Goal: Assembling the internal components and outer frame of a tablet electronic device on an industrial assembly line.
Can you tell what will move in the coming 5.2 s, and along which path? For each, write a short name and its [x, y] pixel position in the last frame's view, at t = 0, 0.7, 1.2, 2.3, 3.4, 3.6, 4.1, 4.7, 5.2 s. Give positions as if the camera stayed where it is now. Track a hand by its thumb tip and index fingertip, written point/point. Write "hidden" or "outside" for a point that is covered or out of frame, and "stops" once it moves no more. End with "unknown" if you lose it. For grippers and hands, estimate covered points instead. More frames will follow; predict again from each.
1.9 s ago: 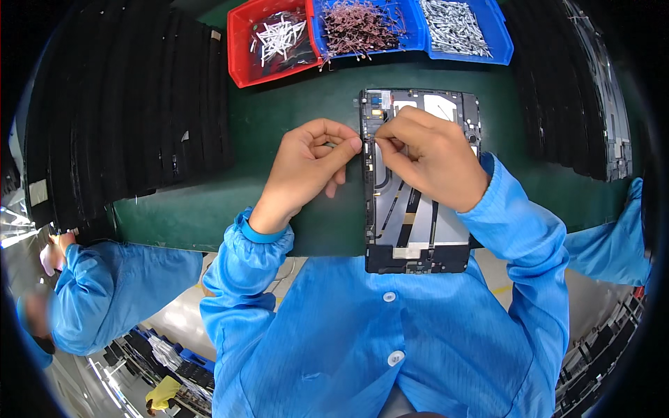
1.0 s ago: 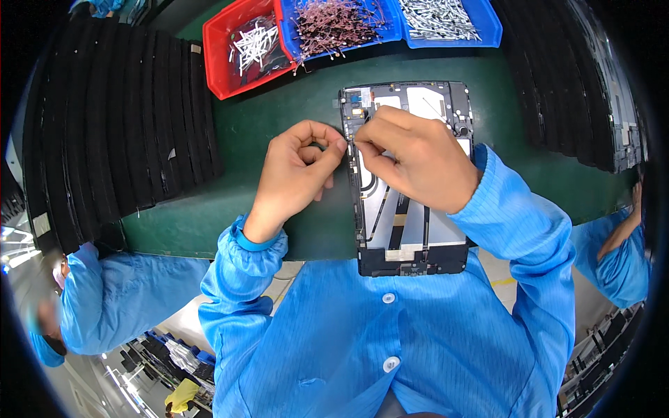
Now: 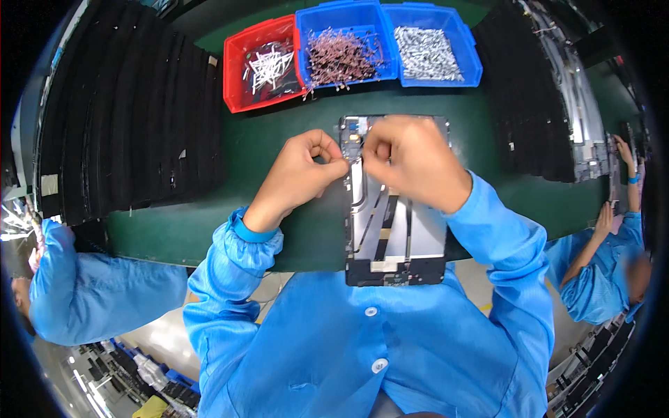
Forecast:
open tablet assembly on black foam pad: [397, 204] [397, 204] [397, 204] [397, 204] [354, 138] [352, 141] [357, 145] [359, 150] [366, 150]
small white button strip: hidden hidden [392, 151] [424, 175] [418, 246] [411, 239] [411, 242] [413, 251] [419, 247]
left hand: [349, 163]/[337, 161] [338, 138]/[334, 140] [375, 132]/[372, 132] [330, 190]/[314, 162] [365, 199]/[345, 153] [365, 197]/[345, 154] [369, 196]/[343, 155] [371, 201]/[341, 160] [379, 200]/[347, 159]
right hand: [375, 152]/[378, 146] [428, 43]/[434, 41] [400, 130]/[400, 129] [430, 171]/[432, 164] [434, 240]/[430, 228] [425, 234]/[422, 222] [416, 239]/[427, 233] [420, 241]/[437, 246] [428, 221]/[427, 208]

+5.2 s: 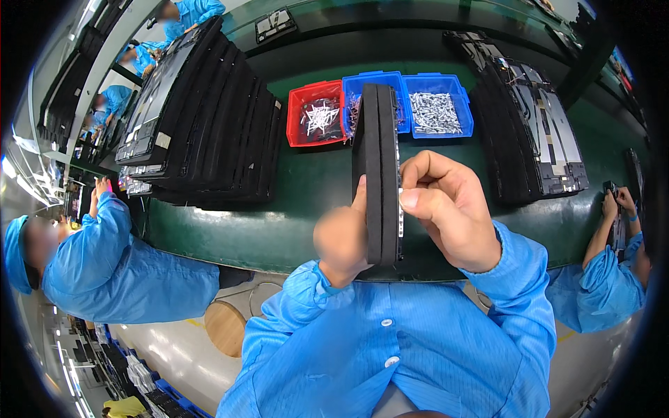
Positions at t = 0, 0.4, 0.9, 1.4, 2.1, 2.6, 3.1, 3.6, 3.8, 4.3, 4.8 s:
open tablet assembly on black foam pad: [380, 176] [387, 174] [341, 191] [386, 219] [394, 245] [415, 240] [557, 122] [547, 119] [545, 117] [540, 124] [580, 177]
stack of tablet assemblies on black foam pads: [525, 138] [525, 138] [525, 138] [525, 138] [525, 138] [525, 138] [525, 138] [525, 138] [525, 128] [523, 134] [555, 177]
thin pink wire component: hidden hidden hidden [343, 206] [362, 271] [379, 270] hidden hidden hidden hidden hidden
left hand: [388, 212]/[366, 175] [386, 215]/[369, 178] [330, 230]/[321, 210] [349, 221]/[360, 217] [493, 211]/[497, 180] [506, 198]/[520, 152] [497, 137]/[484, 125] [548, 141]/[500, 113] [547, 134]/[496, 112] [515, 141]/[479, 127] [531, 218]/[503, 141]
right hand: [404, 196]/[404, 190] [422, 216]/[419, 181] [423, 194]/[435, 150] [429, 237]/[432, 212] [450, 271]/[451, 240] [468, 274]/[471, 238] [597, 131]/[590, 115] [583, 127]/[578, 120] [585, 122]/[571, 117] [582, 155]/[567, 153] [595, 256]/[584, 217]

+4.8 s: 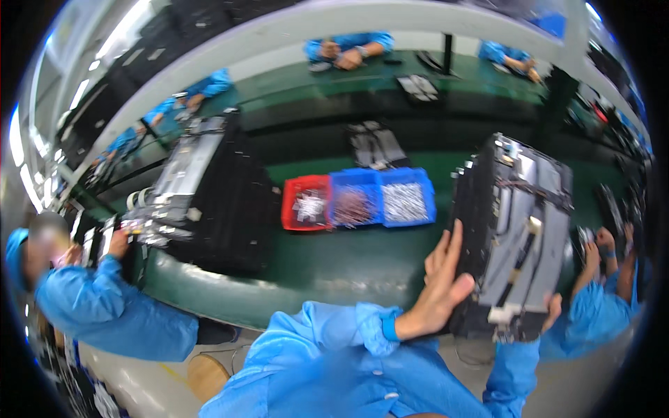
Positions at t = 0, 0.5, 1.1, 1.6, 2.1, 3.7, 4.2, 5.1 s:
open tablet assembly on black foam pad: [526, 240] [204, 112] [129, 6] [111, 35] [100, 57] hidden hidden hidden
stack of tablet assemblies on black foam pads: [502, 246] [226, 157] [154, 49] [129, 66] [115, 83] hidden hidden [117, 77]
open tablet assembly on black foam pad: [376, 146] [376, 146] [376, 146] [376, 146] hidden [308, 125] [444, 290] [396, 290]
left hand: [472, 282]/[454, 225] [123, 216]/[168, 153] [83, 52]/[127, 41] [88, 93]/[111, 87] [107, 99]/[86, 123] [322, 276]/[320, 274] [335, 206]/[335, 201] [120, 104]/[99, 121]
right hand: [553, 298]/[540, 269] [348, 74]/[300, 59] outside/[164, 38] [120, 36]/[156, 40] [139, 92]/[143, 76] [330, 111]/[333, 117] [476, 321]/[481, 304] [422, 318]/[435, 298]

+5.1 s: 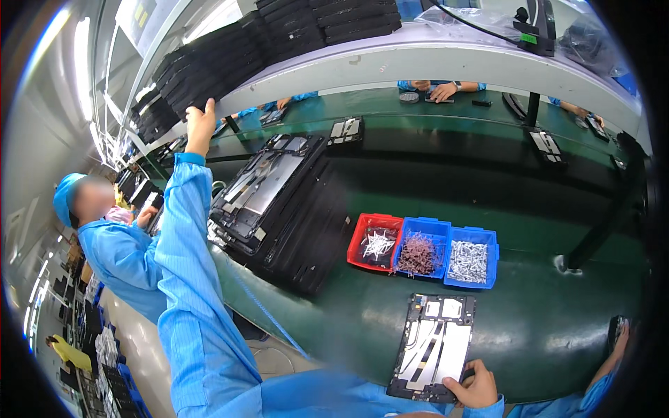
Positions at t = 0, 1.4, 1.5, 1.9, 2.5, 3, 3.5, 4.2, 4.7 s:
open tablet assembly on black foam pad: [434, 348] [428, 350] [428, 350] [428, 350] [428, 350] [428, 350] [428, 349] [429, 362] [429, 362]
thin pink wire component: hidden hidden hidden hidden hidden [421, 256] [403, 324] [410, 332] [412, 334]
left hand: [210, 99]/[185, 109] [238, 222]/[283, 124] [149, 240]/[180, 100] [154, 289]/[136, 209] [408, 263]/[410, 253] [414, 256]/[414, 252] [396, 326]/[400, 325] [401, 334]/[405, 329] [400, 336]/[408, 326]
right hand: [447, 381]/[466, 365] [490, 345]/[492, 351] [487, 345]/[489, 352] [490, 350]/[492, 356] [487, 347]/[489, 353] [486, 343]/[488, 350] [457, 317]/[466, 299] [410, 349]/[416, 331] [417, 340]/[419, 335]

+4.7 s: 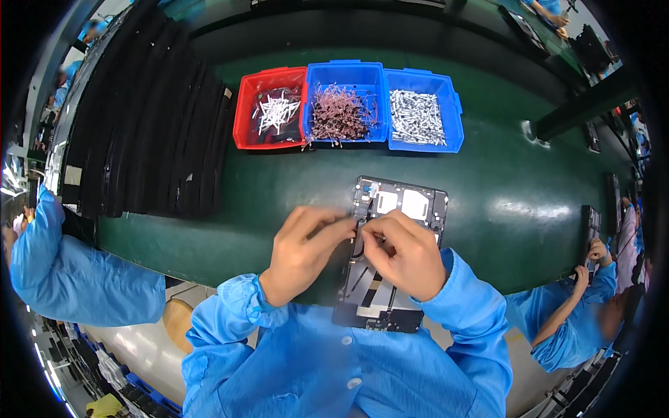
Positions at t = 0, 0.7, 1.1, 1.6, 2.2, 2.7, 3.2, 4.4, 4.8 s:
left hand: [344, 237]/[350, 221] [347, 221]/[343, 220] [348, 221]/[342, 221] [344, 226]/[341, 223] [365, 219]/[358, 212] [364, 209]/[352, 209] [361, 209]/[352, 209] [367, 182]/[365, 185] [373, 200]/[374, 193]

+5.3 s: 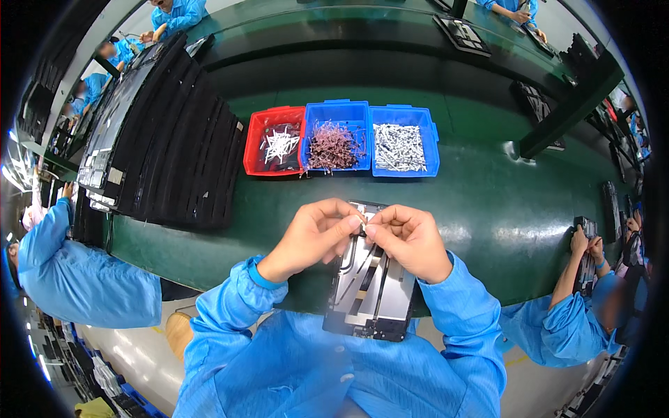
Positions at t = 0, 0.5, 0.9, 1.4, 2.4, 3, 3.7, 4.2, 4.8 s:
open tablet assembly on black foam pad: [374, 272] [374, 272] [374, 272] [349, 267] [322, 213] [322, 215] [326, 214] [335, 222] [409, 223]
small white button strip: [365, 223] [392, 229] [412, 249] [412, 241] [330, 267] [332, 268] [339, 269] [354, 272] hidden
left hand: [357, 217]/[359, 225] [273, 133]/[274, 132] [333, 262]/[325, 238] [337, 265]/[343, 251] [326, 248]/[305, 216] [326, 249]/[307, 220] [322, 255]/[322, 254] [333, 257]/[318, 223] [381, 242]/[378, 213]
right hand: [368, 230]/[367, 229] [391, 236]/[393, 231] [410, 256]/[413, 251] [416, 246]/[416, 243] [336, 262]/[336, 257] [338, 265]/[338, 262] [346, 260]/[344, 259] [354, 295]/[360, 243] [453, 257]/[464, 224]

